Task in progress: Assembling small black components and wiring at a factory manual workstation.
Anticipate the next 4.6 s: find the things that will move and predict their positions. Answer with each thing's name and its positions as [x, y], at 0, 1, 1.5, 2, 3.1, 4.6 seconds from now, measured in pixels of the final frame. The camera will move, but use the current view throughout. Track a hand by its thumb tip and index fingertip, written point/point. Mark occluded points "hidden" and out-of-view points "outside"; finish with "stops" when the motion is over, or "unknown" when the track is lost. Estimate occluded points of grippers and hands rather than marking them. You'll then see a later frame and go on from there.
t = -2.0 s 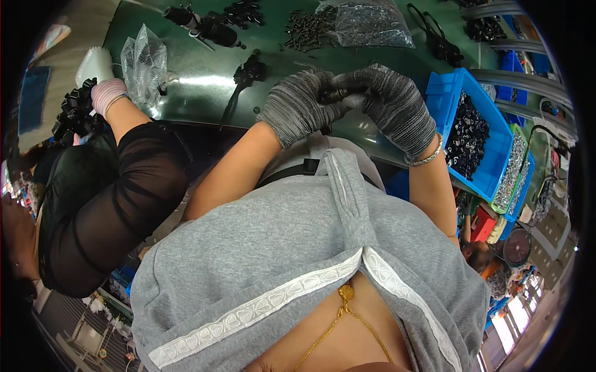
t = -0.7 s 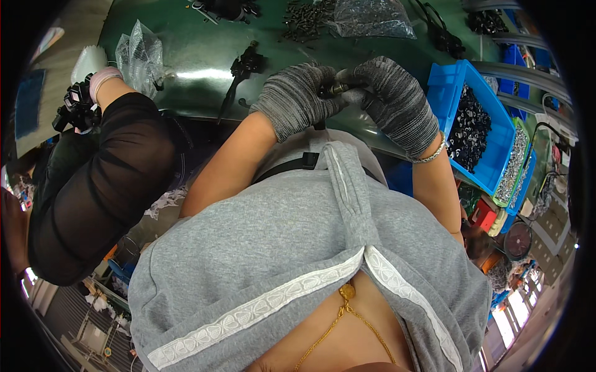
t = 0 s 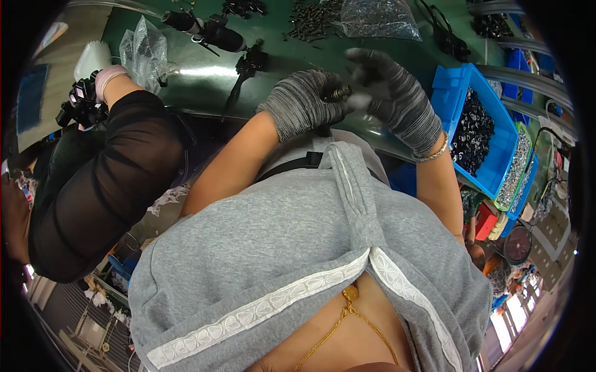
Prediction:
black brake lever assembly: [332, 94] [306, 97] [286, 73] [290, 65] [309, 58] outside
black brake lever assembly: [250, 62] [250, 62] [250, 62] [250, 62] [288, 61] outside
left hand: [356, 110]/[336, 100] [316, 88]/[318, 82] [287, 84]/[288, 82] [259, 90]/[232, 75] [297, 87]/[300, 86] [268, 74]/[256, 57]
right hand: [353, 82]/[348, 81] [312, 75]/[314, 68] [292, 70]/[296, 54] [285, 74]/[287, 64] [299, 93]/[302, 82] outside

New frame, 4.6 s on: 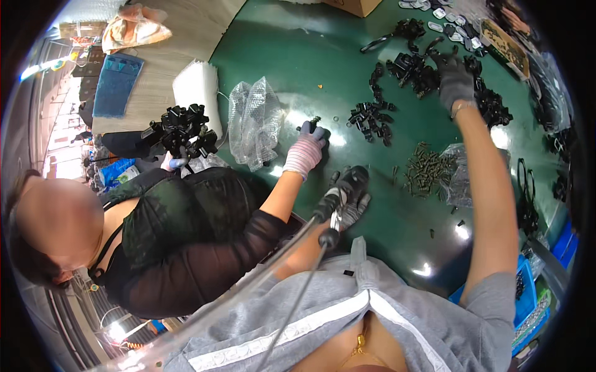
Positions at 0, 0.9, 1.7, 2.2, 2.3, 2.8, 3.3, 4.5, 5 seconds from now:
black brake lever assembly: [408, 69] [404, 93] [393, 221] [390, 212] [386, 208] [370, 212] [385, 214] stops
black brake lever assembly: [426, 81] [418, 110] [412, 215] [406, 215] [413, 221] [421, 227] [408, 230] stops
left hand: [366, 198]/[364, 175] [355, 196]/[355, 176] [373, 195]/[368, 178] [390, 211]/[386, 186] [390, 207]/[387, 184] [374, 211]/[368, 188] [379, 218]/[377, 191] [383, 221]/[383, 194] [369, 181]/[365, 163]
right hand: [448, 77]/[443, 54] [439, 113]/[434, 99] [396, 236]/[411, 224] [391, 237]/[396, 229] [396, 240]/[400, 232] [407, 240]/[408, 238] [423, 249]/[410, 247] [399, 233]/[403, 230] [409, 237]/[407, 235]

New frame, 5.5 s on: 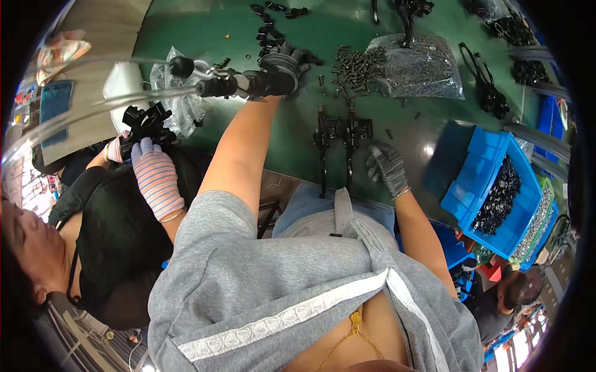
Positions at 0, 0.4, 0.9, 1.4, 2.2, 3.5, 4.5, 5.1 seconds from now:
small black clamp: hidden hidden hidden hidden [380, 158] [367, 128] stops
left hand: [306, 66]/[302, 49] [300, 62]/[294, 52] [290, 80]/[285, 76] [296, 120]/[297, 122] [303, 133]/[292, 117] [303, 143]/[303, 133] [359, 129]/[355, 114] [359, 129]/[350, 114]
right hand: [373, 149]/[369, 151] [373, 150]/[368, 151] [372, 149]/[368, 150] [357, 144]/[357, 138] [387, 165]/[382, 158] [367, 127]/[364, 114] [386, 126]/[387, 117] [371, 121]/[370, 111]

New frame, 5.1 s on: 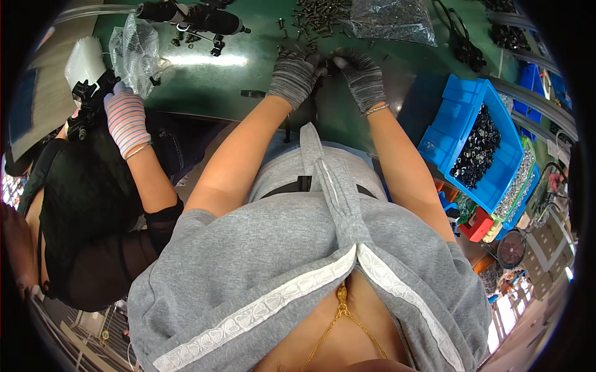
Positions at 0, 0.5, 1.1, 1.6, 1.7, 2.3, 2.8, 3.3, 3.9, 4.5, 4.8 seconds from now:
right hand: [336, 60]/[334, 51] [338, 68]/[334, 58] [337, 65]/[342, 61] [343, 55]/[347, 54] [338, 64]/[343, 61] [335, 67]/[343, 64] [341, 61]/[347, 60] [379, 60]/[387, 53] [326, 65]/[330, 60] [327, 71]/[325, 61] [317, 66]/[327, 62]

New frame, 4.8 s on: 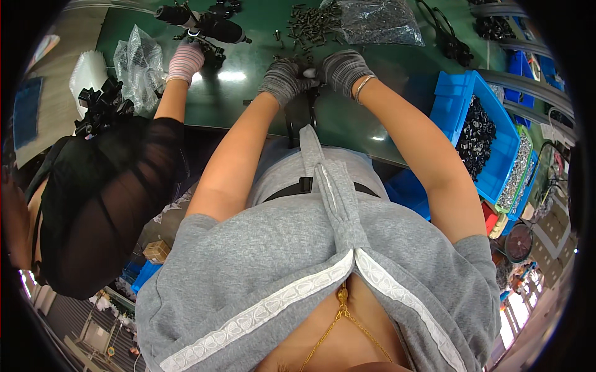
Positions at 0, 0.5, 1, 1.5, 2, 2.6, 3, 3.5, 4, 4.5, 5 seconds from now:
black brake lever assembly: hidden hidden hidden [285, 78] [285, 78] [284, 78] [283, 78] [285, 75] [286, 75] [287, 76] [309, 82]
black brake lever assembly: [313, 79] [311, 75] [310, 76] [313, 79] [316, 62] [246, 83] stops
small black clamp: [250, 102] [250, 102] [250, 102] hidden hidden hidden hidden [300, 95] [308, 75] [294, 73] [319, 82]
left hand: [321, 86]/[308, 70] [321, 83]/[311, 66] [318, 79]/[305, 67] [270, 109]/[265, 92] [255, 107]/[257, 101] [233, 136]/[227, 136] [288, 87]/[280, 81] [296, 105]/[304, 90] [282, 92]/[281, 75] [287, 82]/[283, 65] [311, 86]/[307, 71]
right hand: [314, 73]/[323, 69] [322, 78]/[319, 70] [317, 76]/[321, 75] [319, 84]/[323, 68] [322, 61]/[321, 52] [254, 77]/[250, 64] [289, 85]/[287, 78] [300, 87]/[295, 86] [304, 80]/[303, 73] [290, 83]/[290, 71] [314, 89]/[314, 73]

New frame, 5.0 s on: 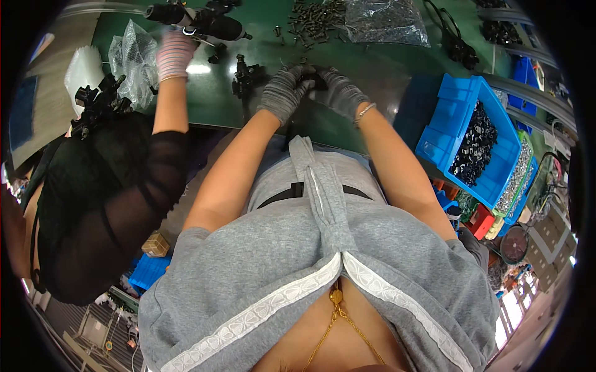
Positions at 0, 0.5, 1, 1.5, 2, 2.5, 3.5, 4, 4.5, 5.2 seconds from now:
right hand: [315, 87]/[315, 71] [366, 49]/[369, 44] [326, 75]/[323, 68] [324, 79]/[321, 72] [319, 78]/[320, 71] [320, 84]/[321, 75] [315, 80]/[321, 78] [339, 44]/[347, 37] [312, 67]/[314, 63] [306, 78]/[304, 68]

